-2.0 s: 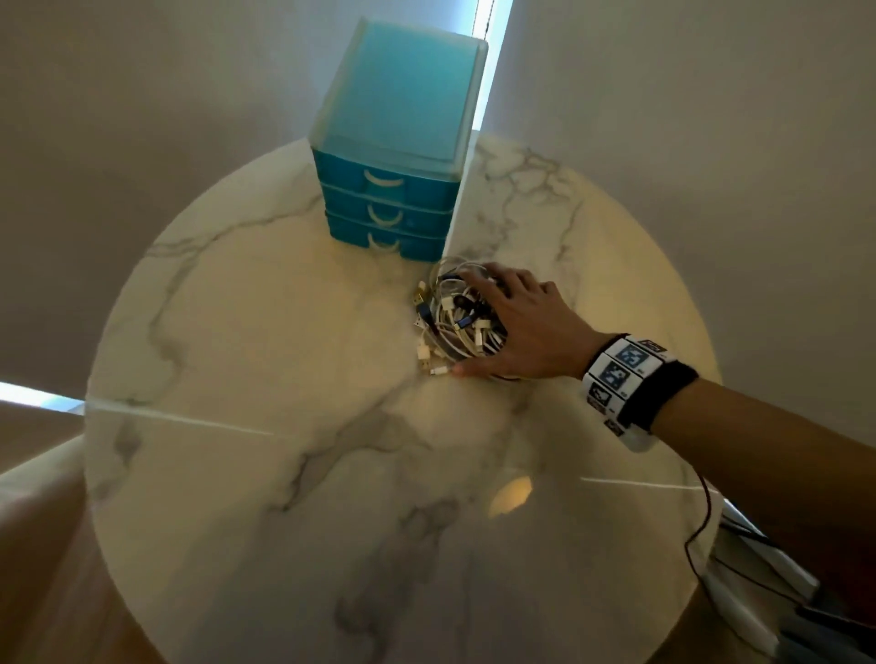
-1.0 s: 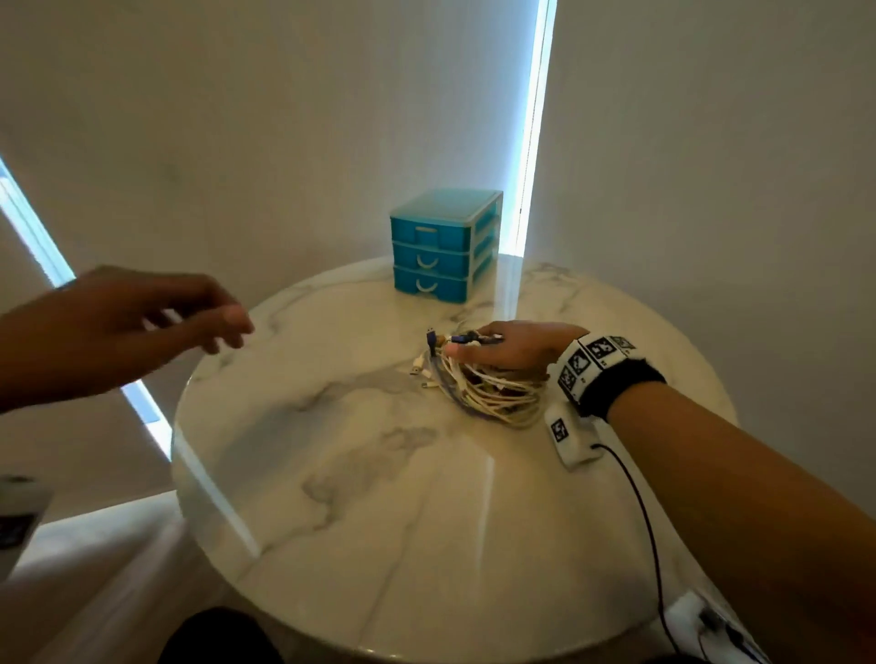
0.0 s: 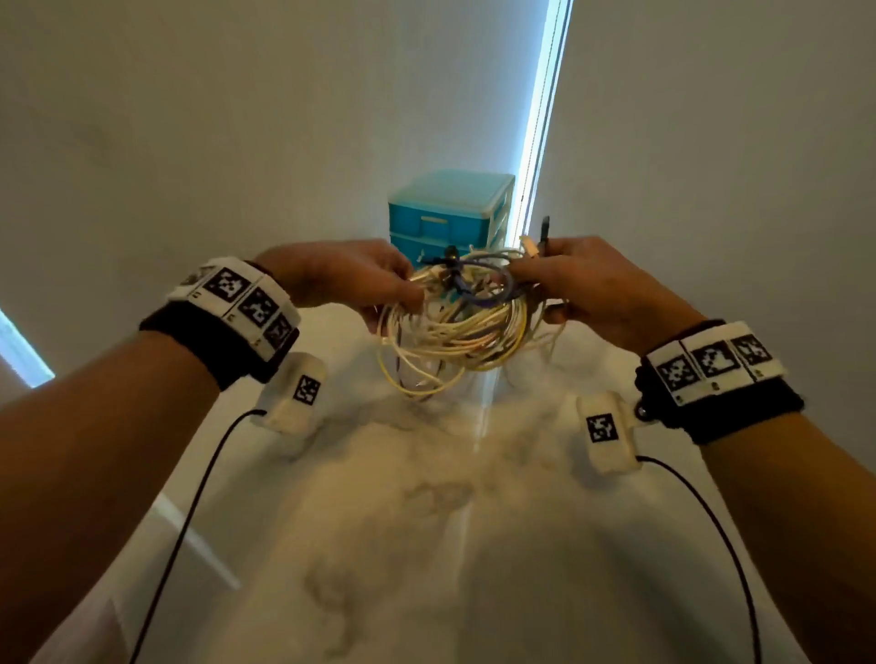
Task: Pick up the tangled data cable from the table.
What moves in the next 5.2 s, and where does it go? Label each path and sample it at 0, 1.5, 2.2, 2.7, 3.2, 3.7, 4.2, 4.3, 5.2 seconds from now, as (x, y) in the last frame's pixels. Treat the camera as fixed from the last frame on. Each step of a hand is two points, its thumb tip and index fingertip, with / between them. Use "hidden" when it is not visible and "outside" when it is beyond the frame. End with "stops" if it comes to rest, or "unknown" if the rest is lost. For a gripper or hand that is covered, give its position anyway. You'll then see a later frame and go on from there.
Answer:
tangled bundle of white cables: (458, 322) (476, 361) (480, 374) (476, 357) (482, 369) (477, 360) stops
dark multi-head USB cable: (476, 278) (490, 314) (512, 319) (500, 289) (523, 282) (488, 255) (438, 270) (436, 268) (479, 128)
left hand: (419, 307)/(413, 308) (467, 318)/(473, 315) (448, 347)/(475, 310) (468, 285)/(465, 260) (499, 341)/(499, 292) (458, 257)/(469, 255) (377, 253)/(372, 256) (375, 251)/(369, 254) (448, 271)/(459, 232)
right hand: (503, 270)/(507, 277) (516, 308)/(523, 325) (526, 325)/(529, 350) (522, 302)/(521, 291) (552, 236)/(543, 224) (518, 258)/(525, 230) (542, 291)/(531, 282) (537, 293)/(530, 289) (575, 106)/(549, 69)

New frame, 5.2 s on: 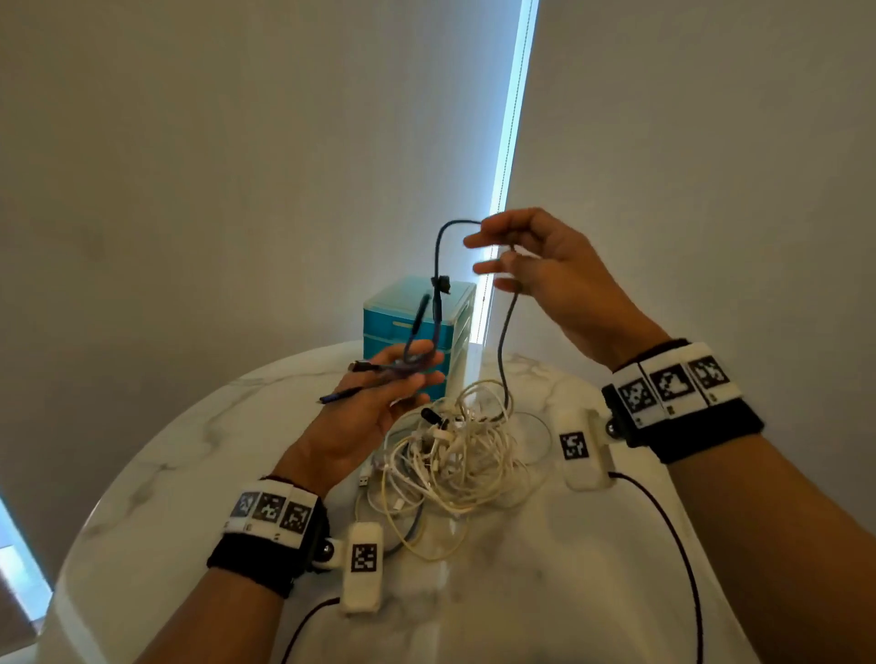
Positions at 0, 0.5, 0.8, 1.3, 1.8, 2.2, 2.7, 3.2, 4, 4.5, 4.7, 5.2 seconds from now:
dark multi-head USB cable: (442, 267) (449, 287) (488, 304) (547, 343) (500, 287) (648, 198) (520, 333) (572, 251) (578, 276) (549, 317) (533, 325) (496, 360)
left hand: (416, 380)/(426, 344) (477, 414)/(490, 384) (442, 380)/(447, 360) (453, 383)/(452, 365) (487, 413)/(479, 382) (445, 393)/(442, 394) (457, 393)/(455, 381) (446, 407)/(444, 402) (417, 420)/(419, 399) (456, 380)/(440, 328) (497, 382)/(502, 379) (228, 264)/(249, 274)
right hand: (515, 257)/(494, 231) (499, 238)/(492, 228) (572, 265)/(552, 257) (533, 365)/(508, 363) (458, 317)/(469, 323) (679, 143)/(661, 162) (453, 353)/(487, 340) (564, 253)/(613, 235) (533, 288)/(528, 283) (558, 293)/(551, 291) (545, 291)/(528, 295) (609, 337)/(594, 336)

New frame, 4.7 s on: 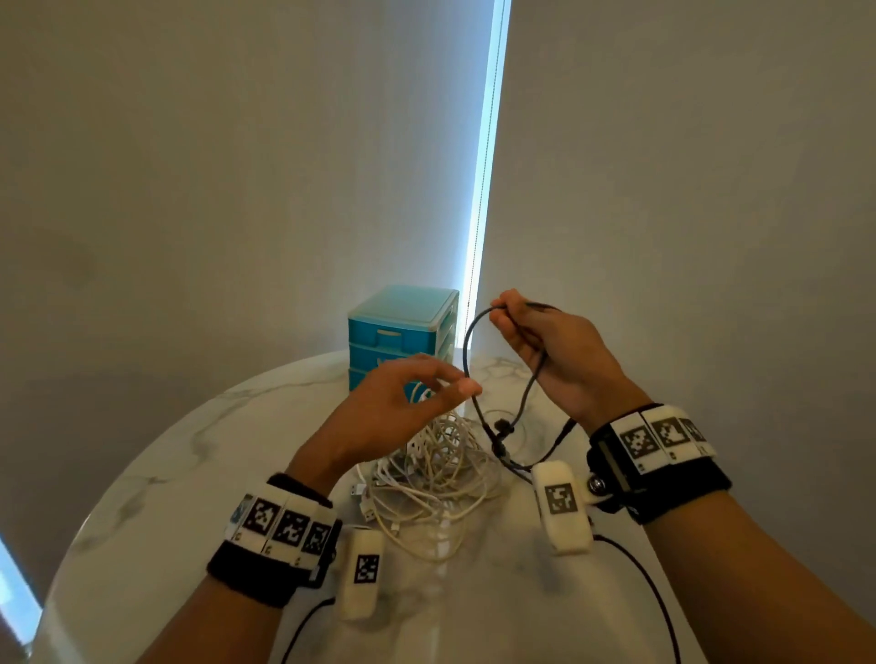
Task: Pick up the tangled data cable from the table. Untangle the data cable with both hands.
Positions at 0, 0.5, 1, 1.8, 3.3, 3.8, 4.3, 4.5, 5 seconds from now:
tangled bundle of white cables: (428, 476) (428, 476) (428, 476) (428, 476) (428, 476) (420, 468) (424, 473) (428, 469) (428, 429)
dark multi-head USB cable: (506, 329) (472, 363) (485, 359) (412, 324) (447, 380) (464, 379) (467, 412) (481, 404) (523, 348)
white USB cable: hidden hidden hidden hidden hidden hidden (445, 405) (461, 381) (473, 375)
left hand: (471, 384)/(477, 381) (209, 280)/(231, 289) (302, 297)/(315, 274) (29, 203)/(53, 209) (400, 352)/(398, 353) (386, 443)/(369, 460) (443, 386)/(443, 392) (456, 414)/(457, 418) (425, 362)/(426, 349)
right hand: (516, 296)/(501, 300) (580, 337)/(567, 337) (567, 375)/(546, 369) (554, 378)/(566, 411) (446, 355)/(428, 390) (463, 377)/(461, 365) (463, 376)/(442, 385) (475, 362)/(459, 367) (540, 328)/(519, 350)

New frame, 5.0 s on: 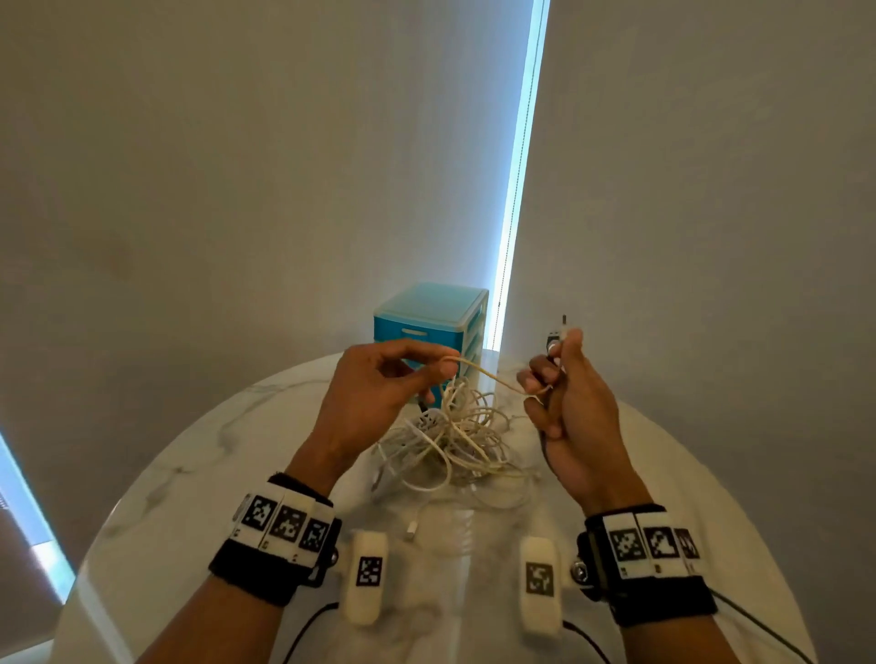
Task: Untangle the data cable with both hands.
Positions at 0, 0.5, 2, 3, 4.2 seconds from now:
tangled bundle of white cables: (449, 438) (430, 457) (445, 437) (451, 461) (485, 459)
dark multi-head USB cable: (556, 353) (517, 487) (526, 386) (538, 368) (579, 360)
white USB cable: (500, 381) (476, 389) (513, 359) (584, 337) (590, 387)
left hand: (449, 365)/(450, 352) (470, 363)/(467, 347) (434, 354)/(445, 361) (461, 385)/(460, 383) (473, 370)/(479, 353)
right hand: (576, 332)/(551, 356) (474, 396)/(446, 386) (480, 399)/(485, 395) (498, 381)/(521, 397) (543, 357)/(579, 381)

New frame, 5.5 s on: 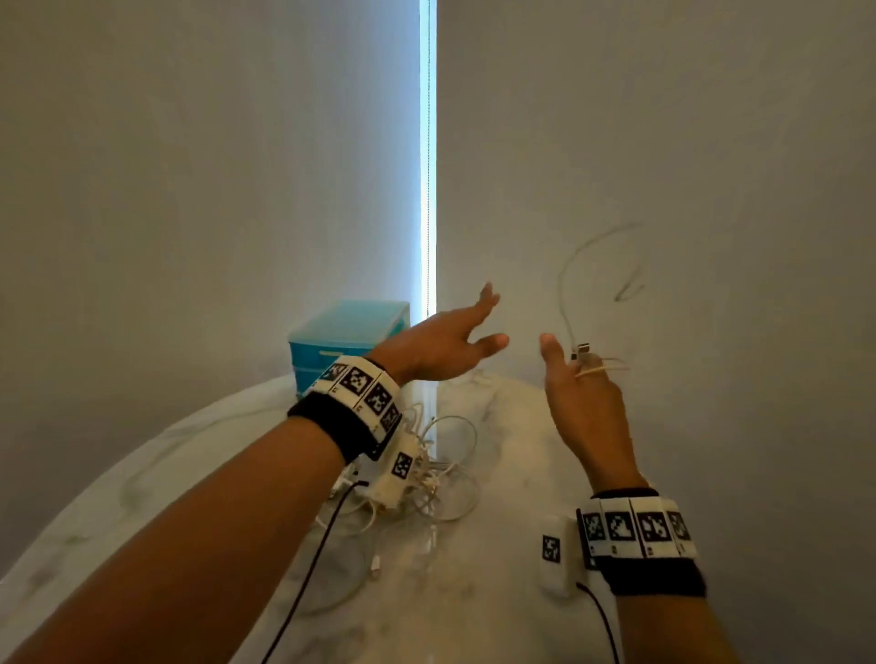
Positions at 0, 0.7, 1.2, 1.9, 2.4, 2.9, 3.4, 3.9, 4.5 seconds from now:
dark multi-head USB cable: (580, 359) (490, 409) (501, 392) (443, 374) (440, 363) (417, 335) (547, 306) (432, 330) (395, 335)
white USB cable: (572, 315) (464, 378) (455, 383) (444, 363) (436, 369) (389, 349) (509, 307) (351, 362) (342, 360)
left hand: (506, 340)/(502, 298) (452, 336)/(435, 352) (408, 368)/(397, 394) (433, 315)/(438, 323) (434, 336)/(435, 326) (263, 271)/(256, 257) (372, 262)/(366, 252) (256, 217)/(245, 200) (258, 234)/(243, 216)
right hand: (549, 332)/(563, 360) (436, 424)/(468, 425) (497, 333)/(471, 352) (426, 365)/(424, 355) (424, 367)/(436, 358) (525, 379)/(552, 407) (685, 317)/(701, 342) (558, 417)/(557, 412) (517, 392)/(515, 372)

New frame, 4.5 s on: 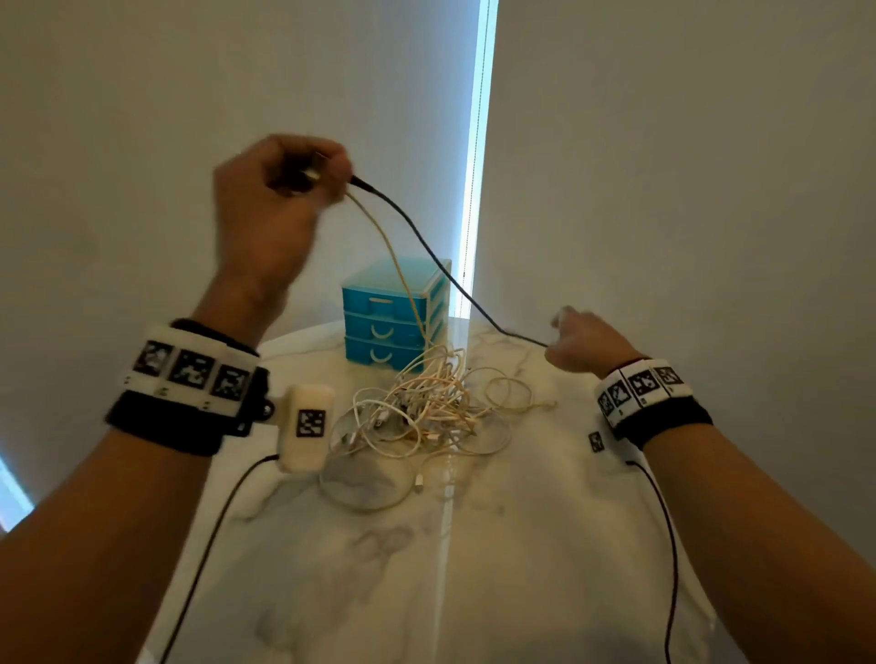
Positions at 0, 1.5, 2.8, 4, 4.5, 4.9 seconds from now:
dark multi-head USB cable: (452, 281) (490, 335) (553, 324) (430, 352) (481, 344) (490, 341)
white USB cable: (411, 294) hidden (534, 330) (515, 387) hidden hidden
pale pinkish cable: hidden hidden (470, 299) (396, 246) (301, 325) (439, 359)
left hand: (349, 174)/(335, 157) (381, 424)/(372, 414) (435, 276)/(445, 288) (335, 139)/(362, 171) (300, 187)/(300, 207) (456, 382)/(443, 364)
right hand: (556, 346)/(554, 329) (459, 335)/(437, 353) (497, 322)/(493, 322) (408, 352)/(400, 353) (456, 377)/(459, 377) (455, 370)/(459, 360)

